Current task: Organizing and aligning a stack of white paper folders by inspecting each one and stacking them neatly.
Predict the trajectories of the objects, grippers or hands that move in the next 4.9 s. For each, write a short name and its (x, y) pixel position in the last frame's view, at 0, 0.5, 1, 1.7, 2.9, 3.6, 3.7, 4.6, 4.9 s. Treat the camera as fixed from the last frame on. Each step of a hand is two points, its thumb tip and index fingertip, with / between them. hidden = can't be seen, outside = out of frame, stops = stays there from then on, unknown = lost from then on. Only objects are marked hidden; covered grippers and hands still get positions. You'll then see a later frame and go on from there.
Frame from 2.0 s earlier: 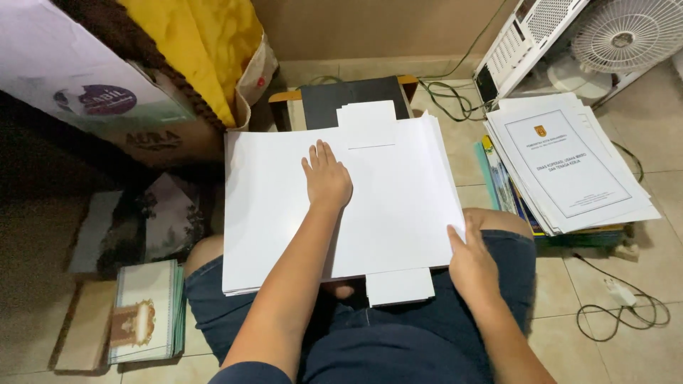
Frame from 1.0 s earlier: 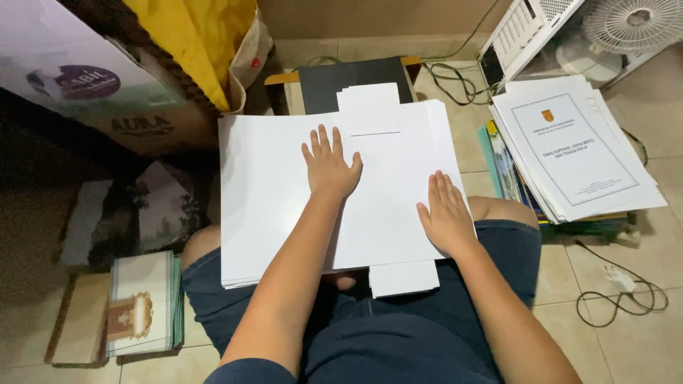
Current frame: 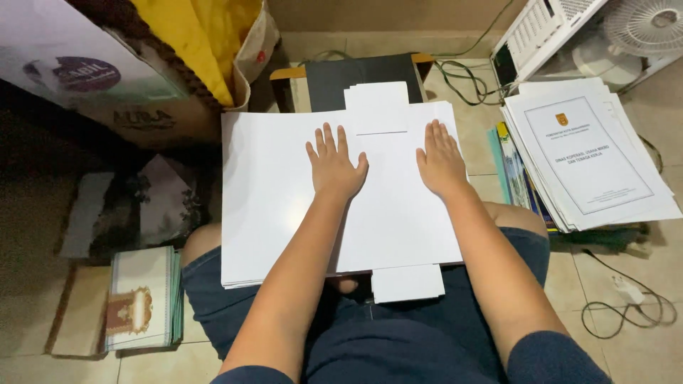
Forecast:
left hand: (362, 154)/(339, 132) (358, 152)/(337, 131) (358, 154)/(349, 133) (357, 157)/(340, 134) (383, 134)/(378, 115) (362, 163)/(348, 139) stops
right hand: (419, 149)/(430, 128) (427, 182)/(434, 161) (396, 152)/(405, 132) (348, 132)/(358, 110) (395, 139)/(419, 121) (408, 230)/(410, 203) (411, 255)/(416, 238) (397, 262)/(418, 229) (399, 265)/(421, 234)

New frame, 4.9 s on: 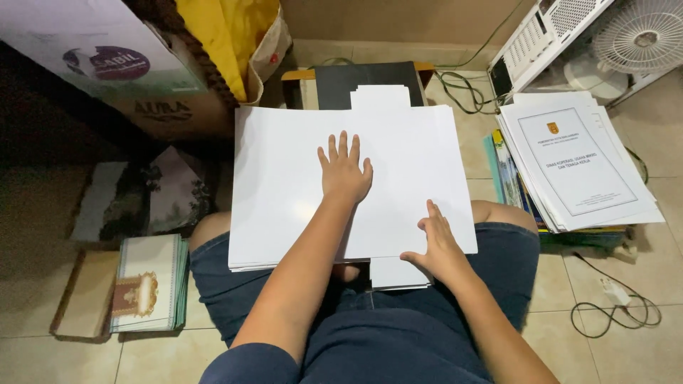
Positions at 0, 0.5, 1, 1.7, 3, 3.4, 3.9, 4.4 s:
right hand: (399, 257)/(420, 229) (402, 256)/(420, 215) (403, 256)/(415, 216) (397, 255)/(420, 277) (415, 198)/(441, 183) (408, 127)/(430, 112) (367, 165)/(373, 144) (390, 130)/(414, 117)

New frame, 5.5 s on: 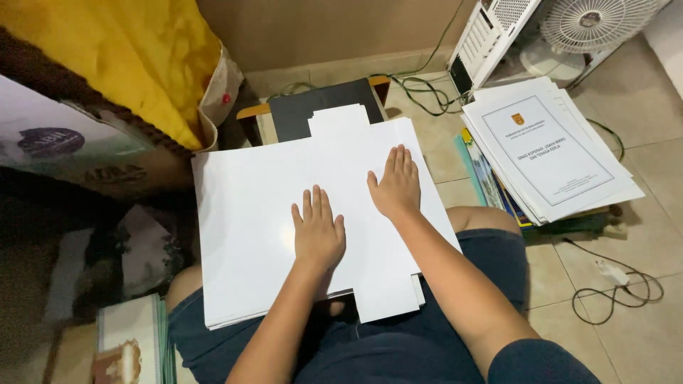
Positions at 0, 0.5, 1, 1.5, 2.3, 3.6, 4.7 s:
left hand: (339, 215)/(323, 195) (316, 151)/(301, 138) (341, 219)/(328, 197) (322, 158)/(307, 144) (327, 189)/(320, 169) stops
right hand: (372, 172)/(394, 153) (373, 171)/(397, 153) (373, 173)/(396, 154) (371, 173)/(395, 154) (383, 203)/(404, 182) (508, 188)/(533, 181) (510, 196)/(530, 197)

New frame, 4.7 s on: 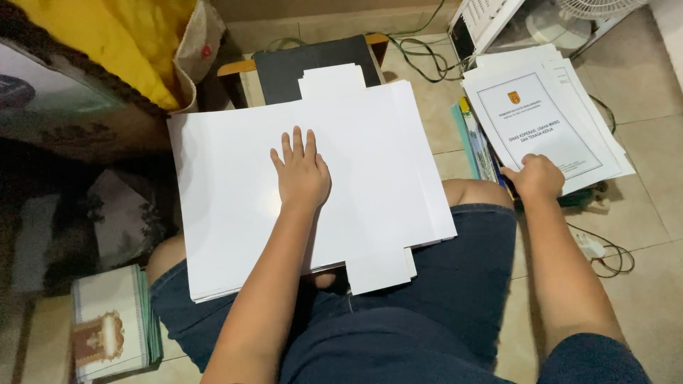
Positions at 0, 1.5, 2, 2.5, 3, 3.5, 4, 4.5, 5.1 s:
white folder with orange crest cover: (539, 128) (392, 169) (367, 175) (362, 179) (361, 180) (349, 181) (301, 188) stops
left hand: (317, 158)/(307, 133) (309, 158)/(301, 138) (321, 182)/(303, 148) (318, 185)/(302, 154) (319, 189)/(304, 156) (308, 180)/(303, 156) (178, 164)/(195, 141) (282, 159)/(278, 139) (303, 156)/(301, 138)
right hand: (505, 171)/(525, 173) (447, 196)/(454, 178) (421, 200)/(430, 172) (420, 201)/(428, 173) (420, 201)/(428, 173) (401, 167)/(377, 165) (307, 218)/(305, 188) (311, 219)/(306, 192) (329, 220)/(308, 188)

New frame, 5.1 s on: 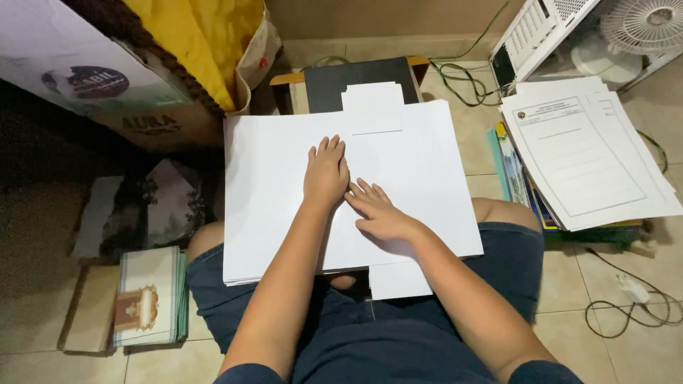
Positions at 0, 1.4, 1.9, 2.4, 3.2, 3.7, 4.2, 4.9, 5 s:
left hand: (341, 160)/(341, 144) (342, 161)/(342, 144) (347, 161)/(340, 143) (348, 161)/(340, 143) (366, 170)/(342, 143) (367, 170)/(343, 143) (362, 163)/(339, 141) stops
right hand: (359, 223)/(342, 191) (365, 224)/(343, 192) (418, 230)/(405, 199) (443, 249)/(432, 219) (426, 186)/(432, 164) (412, 150)/(423, 129) (420, 182)/(430, 160) (412, 139)/(423, 118) (416, 157)/(426, 137)

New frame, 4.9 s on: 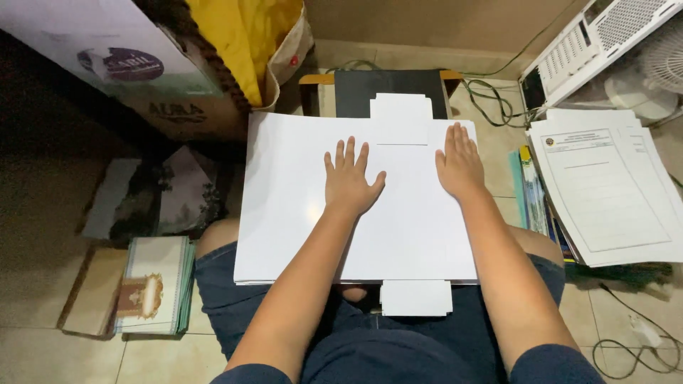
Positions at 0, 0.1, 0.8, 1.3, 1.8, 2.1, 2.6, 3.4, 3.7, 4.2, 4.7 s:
right hand: (439, 151)/(452, 130) (442, 170)/(453, 150) (441, 132)/(453, 115) (435, 256)/(452, 191) (443, 246)/(444, 248) (441, 287)/(450, 296) (374, 268)/(390, 229) (403, 148)/(427, 129) (387, 129)/(407, 113) (383, 134)/(394, 115) (440, 187)/(463, 170)

